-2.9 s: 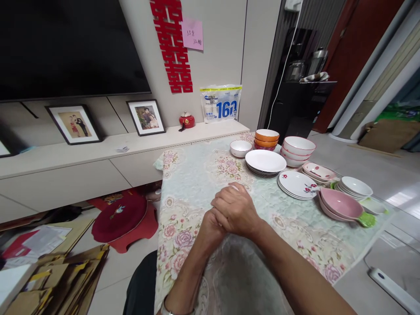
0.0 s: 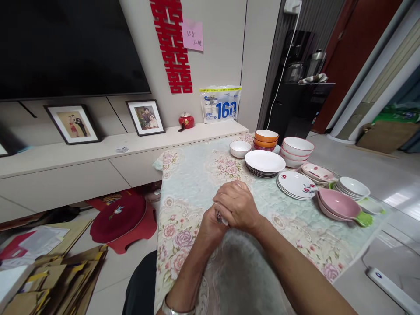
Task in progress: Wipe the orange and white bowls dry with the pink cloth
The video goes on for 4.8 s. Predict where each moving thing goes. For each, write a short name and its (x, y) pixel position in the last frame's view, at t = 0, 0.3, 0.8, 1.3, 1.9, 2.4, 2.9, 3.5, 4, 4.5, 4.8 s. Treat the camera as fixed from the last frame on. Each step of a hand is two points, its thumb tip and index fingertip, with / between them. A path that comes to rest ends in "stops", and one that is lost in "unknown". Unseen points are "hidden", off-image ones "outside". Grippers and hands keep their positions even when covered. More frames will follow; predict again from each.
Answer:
white bowl with red rim and foot: (223, 214) (231, 205) (230, 196) (226, 197) (231, 202) (224, 193) (222, 193) (223, 197) (225, 200) stops
pink cloth: (238, 189) (237, 190) (241, 185) (247, 187) (223, 194) (221, 196) (218, 196) (217, 203) (222, 209) (219, 212) (224, 212)
left hand: (235, 219)/(230, 217) (234, 224)/(232, 224) (230, 208)/(211, 192) (224, 201)/(208, 189) (220, 199)/(214, 188) (220, 200)/(206, 186) (214, 197)/(208, 185) unknown
right hand: (218, 202)/(215, 203) (236, 182)/(231, 182) (242, 191)/(236, 179) (243, 179)/(240, 173) (243, 179)/(238, 175) (220, 204)/(216, 200) (223, 198)/(220, 194) (219, 208)/(210, 203) (227, 223)/(220, 219) (226, 228)/(214, 225) (223, 223)/(219, 221)

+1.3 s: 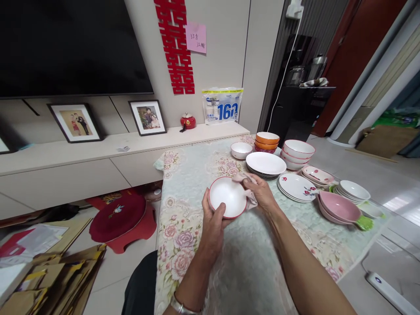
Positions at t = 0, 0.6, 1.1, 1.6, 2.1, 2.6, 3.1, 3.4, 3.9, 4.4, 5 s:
pink cloth: (248, 188) (224, 195) (223, 196) (220, 197) (219, 204) (223, 210) (221, 213) (225, 213) (225, 212) (220, 212) (221, 210)
left hand: (226, 202)/(209, 189) (221, 199)/(215, 189) (222, 201)/(208, 186) (216, 198)/(209, 186) unknown
right hand: (245, 180)/(242, 174) (245, 181)/(240, 176) (222, 204)/(218, 201) (225, 199)/(222, 195) (221, 209)/(211, 203) (228, 224)/(221, 220) (227, 229)/(216, 226) (224, 224)/(220, 222) (232, 226)/(225, 227) (230, 231)/(219, 231) (230, 229)/(222, 229)

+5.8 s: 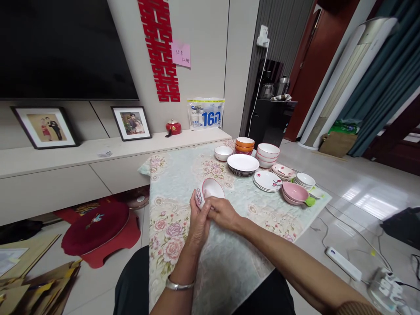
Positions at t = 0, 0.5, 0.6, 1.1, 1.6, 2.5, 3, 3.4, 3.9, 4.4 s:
white bowl with red rim and foot: (211, 193) (209, 194) (209, 193) (209, 193) (211, 193) (209, 195) (216, 203) (211, 198) (210, 199) (212, 201)
pink cloth: (207, 203) (208, 203) (208, 203) (206, 203) (210, 204) (206, 204) (204, 199) (207, 210) (210, 208) (230, 177)
left hand: (207, 199)/(196, 189) (206, 198)/(197, 190) (208, 199)/(196, 190) (204, 198)/(198, 190) (205, 199)/(200, 190) (202, 199)/(195, 190) (201, 195)/(208, 191) (199, 198)/(205, 191) (202, 199)/(200, 191) (203, 198)/(201, 191)
right hand: (204, 212)/(201, 210) (212, 215)/(207, 214) (205, 212)/(203, 213) (207, 215)/(204, 214) (214, 215)/(209, 213) (209, 219)/(201, 219) (203, 209)/(201, 208) (206, 213)/(203, 213) (208, 210)/(210, 208) (230, 185)/(229, 184)

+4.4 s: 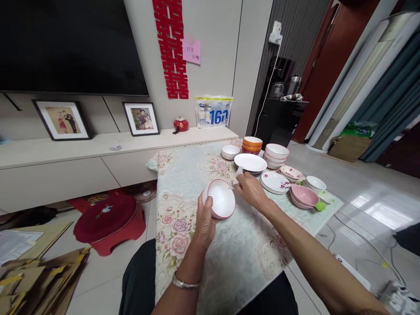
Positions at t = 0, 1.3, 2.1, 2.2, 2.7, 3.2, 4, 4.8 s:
white bowl with red rim and foot: (220, 199) (223, 209) (227, 203) (228, 208) (218, 206) (224, 211) (224, 203) (217, 201)
pink cloth: (238, 176) (216, 193) (233, 187) (221, 193) (231, 191) (216, 198) (234, 188) (233, 197)
left hand: (211, 196)/(208, 189) (222, 205)/(214, 189) (225, 206)/(211, 187) (226, 207)/(212, 188) (211, 199)/(202, 190) (222, 206)/(212, 188) (222, 203)/(213, 189) (212, 199)/(205, 190)
right hand: (238, 185)/(237, 183) (224, 194)/(218, 194) (233, 189)/(228, 184) (230, 194)/(221, 190) (223, 195)/(222, 192) (225, 197)/(217, 194) (233, 192)/(228, 185) (221, 202)/(220, 198)

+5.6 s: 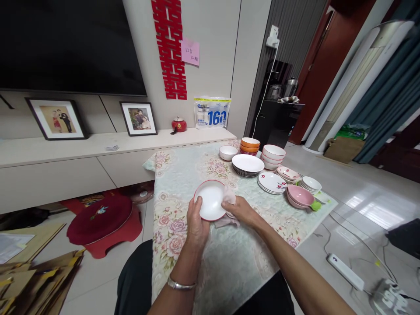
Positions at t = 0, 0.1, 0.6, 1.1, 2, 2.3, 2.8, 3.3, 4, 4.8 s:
white bowl with red rim and foot: (211, 199) (210, 198) (214, 199) (218, 198) (215, 198) (216, 196) (214, 198) (214, 195) (214, 194) (216, 192)
pink cloth: (228, 208) (233, 201) (216, 194) (214, 209) (216, 204) (216, 205) (216, 205) (212, 210) (214, 206) hidden
left hand: (202, 195)/(201, 192) (201, 195)/(202, 191) (206, 195)/(209, 192) (206, 196)/(206, 194) (205, 195)/(204, 193) (212, 196)/(204, 192) (206, 195)/(204, 191) (204, 195)/(201, 191) (207, 195)/(201, 191) (212, 197)/(203, 189)
right hand: (222, 204)/(220, 205) (228, 198)/(224, 195) (220, 198)/(215, 195) (215, 209)/(210, 210) (218, 214)/(216, 216) (213, 218)/(208, 213) (220, 216)/(217, 219) (217, 220)/(201, 209) (223, 217)/(211, 216) (217, 213)/(210, 212)

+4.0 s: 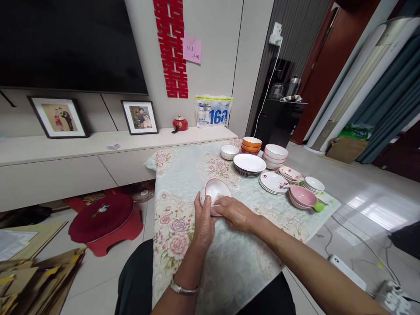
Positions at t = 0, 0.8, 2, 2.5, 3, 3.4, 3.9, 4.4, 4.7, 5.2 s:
white bowl with red rim and foot: (216, 194) (218, 192) (217, 197) (224, 200) (223, 200) (222, 203) (230, 204) (219, 203) (226, 201) (232, 203)
pink cloth: (216, 206) hidden hidden (241, 204) (240, 180) (225, 181) (233, 182) (215, 187) (235, 184) (243, 185)
left hand: (209, 195)/(203, 190) (214, 197)/(204, 189) (202, 195)/(211, 193) (205, 194)/(213, 193) (216, 198)/(212, 200) (223, 204)/(222, 198) (228, 206)/(227, 204) (224, 203)/(222, 196) (219, 200)/(221, 199) (224, 204)/(228, 198)
right hand: (224, 217)/(212, 216) (218, 213)/(211, 213) (220, 218)/(216, 218) (236, 195)/(229, 190) (243, 175)/(237, 175) (219, 196)/(215, 192) (232, 175)/(229, 183) (219, 198)/(211, 193) (234, 178)/(228, 179) (240, 177)/(237, 186)

